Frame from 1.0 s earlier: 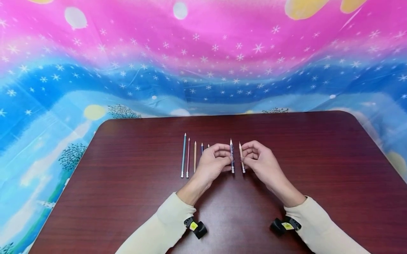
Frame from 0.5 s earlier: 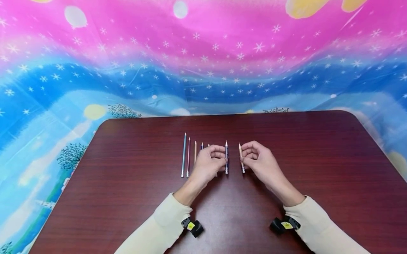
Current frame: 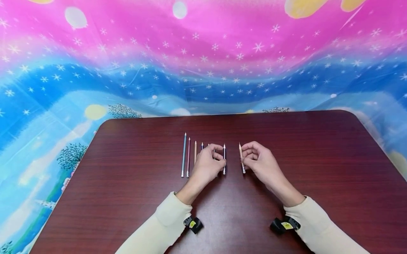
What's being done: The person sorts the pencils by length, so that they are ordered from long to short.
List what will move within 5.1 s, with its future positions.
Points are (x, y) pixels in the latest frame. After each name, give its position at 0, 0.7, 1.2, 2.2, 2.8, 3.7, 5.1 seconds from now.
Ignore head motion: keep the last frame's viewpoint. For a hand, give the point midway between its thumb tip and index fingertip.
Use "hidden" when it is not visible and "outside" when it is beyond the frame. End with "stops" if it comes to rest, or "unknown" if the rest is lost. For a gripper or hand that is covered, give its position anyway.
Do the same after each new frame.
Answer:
short cream pencil: (242, 158) (242, 159) (243, 159) (242, 159) (241, 159) (238, 160) (227, 163)
left hand: (226, 156) (226, 158) (227, 159) (226, 161) (226, 161) (221, 159) (211, 163)
right hand: (243, 155) (243, 156) (244, 156) (243, 156) (243, 157) (240, 157) (228, 159)

